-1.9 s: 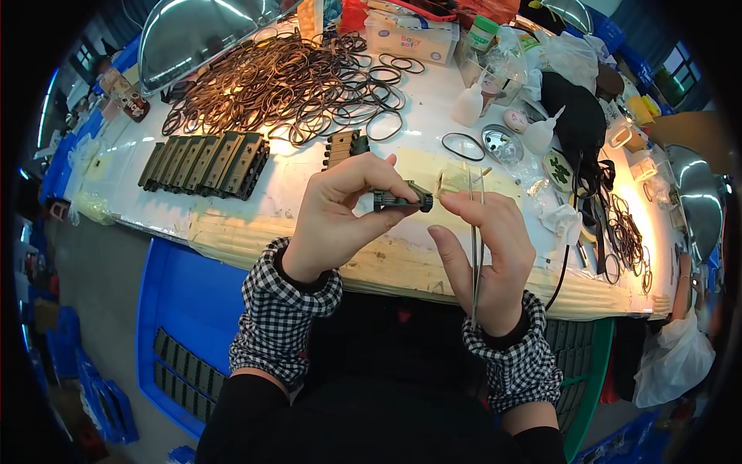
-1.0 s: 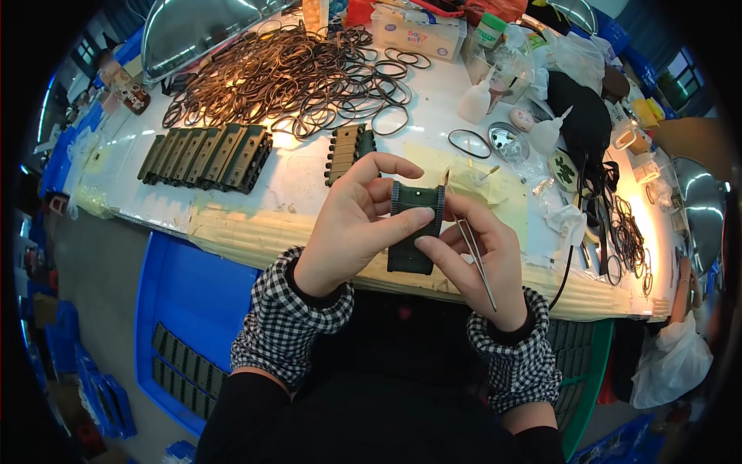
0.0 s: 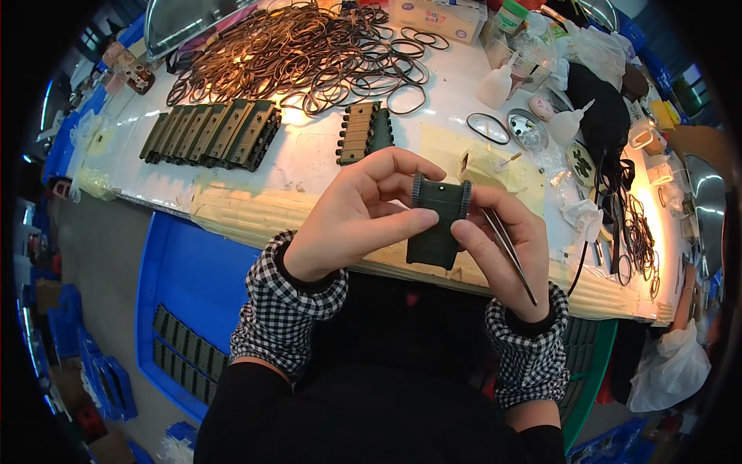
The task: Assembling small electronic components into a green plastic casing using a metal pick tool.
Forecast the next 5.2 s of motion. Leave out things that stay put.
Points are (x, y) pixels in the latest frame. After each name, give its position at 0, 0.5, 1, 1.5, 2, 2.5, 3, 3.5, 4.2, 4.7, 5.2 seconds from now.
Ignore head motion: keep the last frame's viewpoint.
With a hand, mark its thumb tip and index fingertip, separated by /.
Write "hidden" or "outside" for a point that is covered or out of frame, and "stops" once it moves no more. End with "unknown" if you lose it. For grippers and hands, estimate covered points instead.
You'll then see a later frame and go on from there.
green toy tank chassis with tracks: (438, 223) (296, 160) (298, 153) (139, 127) (153, 132) (152, 134) (158, 128) stops
green camouflage toy tank chassis: (356, 132) (356, 132) (356, 132) (356, 132) (356, 132) (356, 132) (361, 123) (264, 119) (311, 183) (460, 256) (419, 244)
metal tweezers: (507, 252) (516, 261) (520, 265) (575, 290) (562, 289) (559, 292) (573, 300) (633, 246) (662, 212) (556, 256) (560, 237)
black rubber track loop: hidden hidden hidden hidden hidden hidden hidden hidden hidden (522, 250) (495, 248)
left hand: (425, 211)/(437, 180) (278, 187)/(279, 177) (307, 173)/(285, 155) (142, 137)/(132, 134) (152, 135)/(144, 130) (151, 134)/(144, 127) (381, 139)/(347, 119) (233, 110)/(264, 88) (280, 163)/(327, 137) (434, 207)/(496, 229) (369, 190)/(462, 221)
right hand: (455, 229)/(453, 196) (477, 240)/(477, 208) (487, 253)/(485, 225) (553, 276)/(550, 251) (538, 276)/(536, 252) (534, 282)/(534, 255) (570, 301)/(547, 260) (658, 243)/(657, 242) (664, 206)/(666, 200) (542, 241)/(540, 225) (522, 228)/(498, 222)

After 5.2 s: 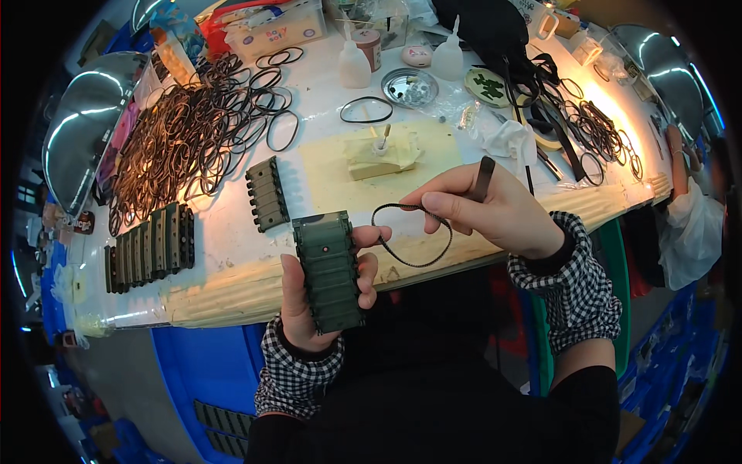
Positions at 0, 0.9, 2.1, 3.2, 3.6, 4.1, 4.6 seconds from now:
green camouflage toy tank chassis: (329, 271) (348, 268) (370, 247) (364, 245) (360, 244) (355, 244) (352, 243)
metal tweezers: (480, 186) hidden (447, 207) (431, 217) (439, 240) (431, 246) (422, 263)
black rubber track loop: (412, 234) (420, 220) (389, 234) (381, 230) (368, 228) (357, 227) (355, 227)
left hand: (261, 249)/(366, 225) (290, 240)/(378, 217) (375, 242)/(374, 215) (359, 231)/(369, 211) (351, 233)/(362, 211) (335, 232)/(351, 212) (338, 233)/(350, 208)
right hand: (428, 201)/(406, 206) (433, 203)/(429, 199) (394, 205)/(398, 214) (388, 224)/(394, 219) (389, 225)/(385, 210) (381, 229)/(370, 209) (373, 232)/(359, 207)

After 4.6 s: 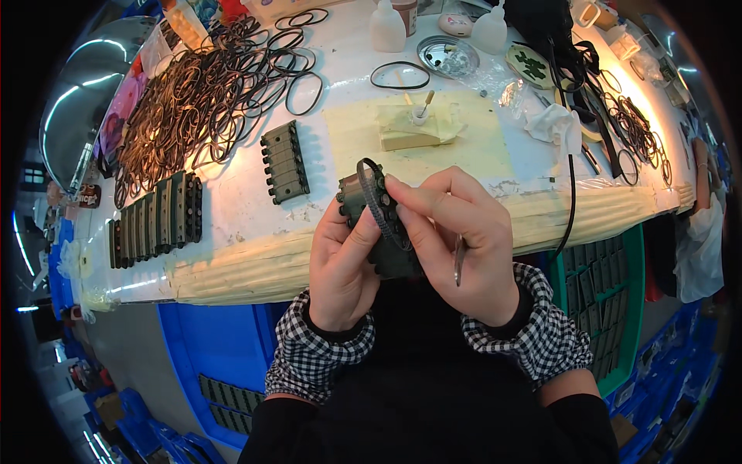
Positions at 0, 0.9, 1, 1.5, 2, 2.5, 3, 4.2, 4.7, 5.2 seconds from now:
green camouflage toy tank chassis: (379, 224) (373, 214) (381, 217) (381, 216) (377, 215) (350, 216) (343, 220) (343, 214) (345, 222) (354, 217)
metal tweezers: (459, 253) (493, 231) (489, 227) (484, 235) (495, 232) (462, 267) (495, 255) (505, 237) (470, 256) (470, 243)
black rubber track loop: (385, 205) (406, 194) (410, 196) (409, 200) (413, 200) (373, 222) (395, 210) (397, 216) (380, 231) (376, 225)
left hand: (364, 212)/(379, 184) (388, 216)/(375, 168) (388, 211)/(390, 169) (382, 211)/(390, 174) (389, 211)/(389, 174) (370, 228)/(376, 168) (372, 220)/(361, 175) (371, 218)/(367, 175) (360, 233)/(362, 171) (349, 223)/(361, 169)
right hand: (405, 213)/(392, 184) (431, 198)/(414, 224) (423, 198)/(416, 219) (427, 205)/(419, 216) (438, 196)/(425, 208) (406, 218)/(395, 194) (420, 225)/(415, 216) (419, 211)/(417, 206) (409, 238)/(404, 214) (415, 248)/(407, 224)

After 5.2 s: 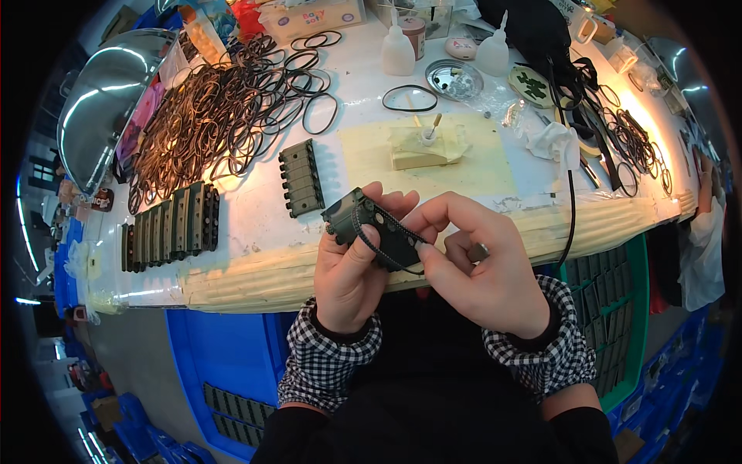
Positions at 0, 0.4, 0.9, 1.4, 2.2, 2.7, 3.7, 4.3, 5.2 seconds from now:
green camouflage toy tank chassis: (369, 229) (369, 228) (369, 233) (372, 231) (381, 239) (381, 238) (376, 232) (368, 226) (354, 233)
metal tweezers: (477, 253) (459, 250) (457, 261) (465, 279) (481, 265) (472, 274) (486, 262) (443, 281) (410, 314)
black rubber track loop: (390, 237) (385, 238) (367, 234) (378, 236) (383, 241) (382, 238) (410, 232) (390, 222) (375, 236)
left hand: (365, 234)/(376, 185) (364, 235)/(378, 187) (356, 234)/(377, 192) (365, 237)/(382, 190) (370, 236)/(396, 186) (369, 234)/(397, 185) (394, 230)/(391, 199) (374, 226)/(389, 198) (358, 239)/(377, 216)
right hand: (425, 258)/(419, 236) (411, 221)/(416, 223) (402, 237)/(409, 243) (413, 230)/(404, 207) (413, 236)/(406, 213) (416, 236)/(405, 214) (413, 246)/(428, 252) (398, 250)/(413, 252) (378, 263)/(395, 261)

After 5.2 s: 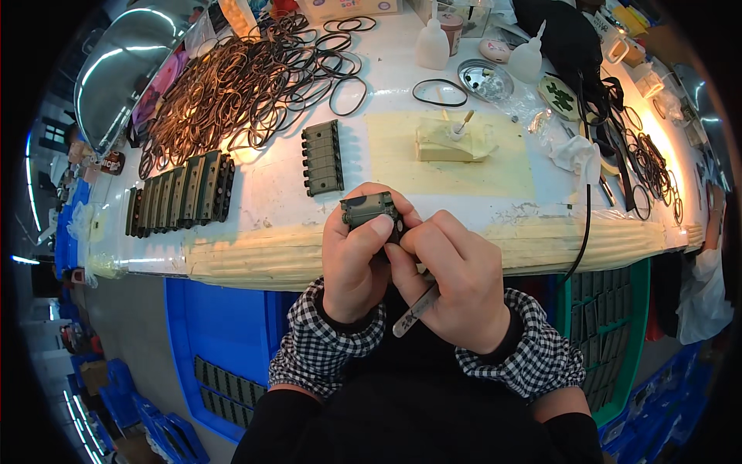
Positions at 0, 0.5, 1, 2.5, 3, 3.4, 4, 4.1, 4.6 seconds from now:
green camouflage toy tank chassis: (372, 218) (369, 215) (367, 213) (372, 206) stops
metal tweezers: (420, 306) (409, 309) (402, 313) (476, 266) (468, 258) (456, 293) (451, 300) (451, 301) (447, 307)
black rubber track loop: (393, 223) (388, 220) (385, 218) (387, 196) (384, 194) (387, 200) (385, 200) (388, 200) (382, 203)
left hand: (376, 223)/(397, 203) (369, 218)/(395, 202) (362, 215)/(388, 201) (343, 162)/(367, 156) (341, 159)/(363, 156) (343, 160)/(368, 162) (338, 164)/(363, 156) stops
right hand: (393, 251)/(411, 251) (387, 251)/(408, 249) (384, 255)/(403, 253) (423, 248)/(422, 234) (422, 240)/(421, 230) (424, 255)/(423, 246) (430, 255)/(425, 245) (430, 255)/(426, 245) (416, 260)/(415, 250)

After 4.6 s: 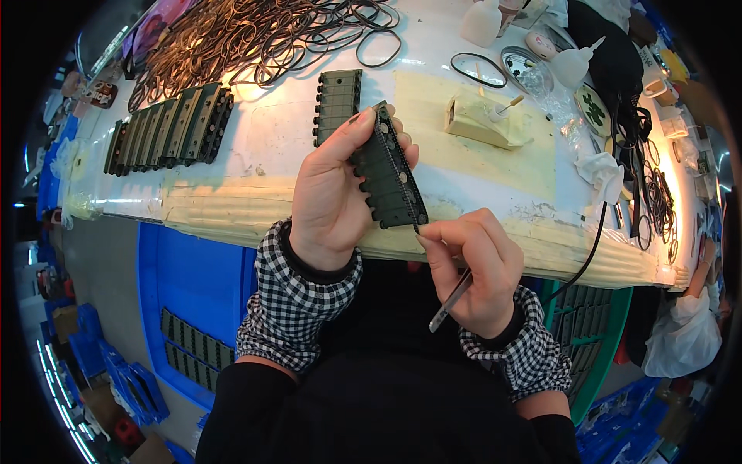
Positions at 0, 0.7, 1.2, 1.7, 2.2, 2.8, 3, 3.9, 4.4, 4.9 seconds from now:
green camouflage toy tank chassis: (387, 169) (387, 170) (387, 173) (387, 182) (394, 195) (407, 200) (403, 201) (396, 209) (403, 203) (423, 209)
metal tweezers: (453, 297) (454, 291) (454, 290) (474, 296) (497, 274) (517, 258) (513, 259) (512, 258) (577, 272) (574, 214)
black rubber track loop: (401, 169) (397, 167) (399, 169) (405, 182) (426, 202) (438, 202) (434, 201) (427, 211) (408, 204) (427, 210)
left hand: (355, 114)/(385, 110) (353, 112)/(381, 113) (353, 117)/(383, 117) (362, 146)/(386, 127) (423, 206)/(410, 184) (427, 216)/(429, 193) (426, 216)/(430, 194) (423, 228)/(418, 203) (365, 165)/(380, 164) (393, 159)/(415, 159)
right hand: (426, 240)/(430, 228) (412, 230)/(432, 207) (413, 237)/(436, 208) (432, 237)/(448, 215) (437, 225)/(447, 213) (448, 220)/(453, 213) (443, 221)/(450, 216) (434, 230)/(443, 227) (606, 227)/(494, 215) (592, 178)/(532, 181)

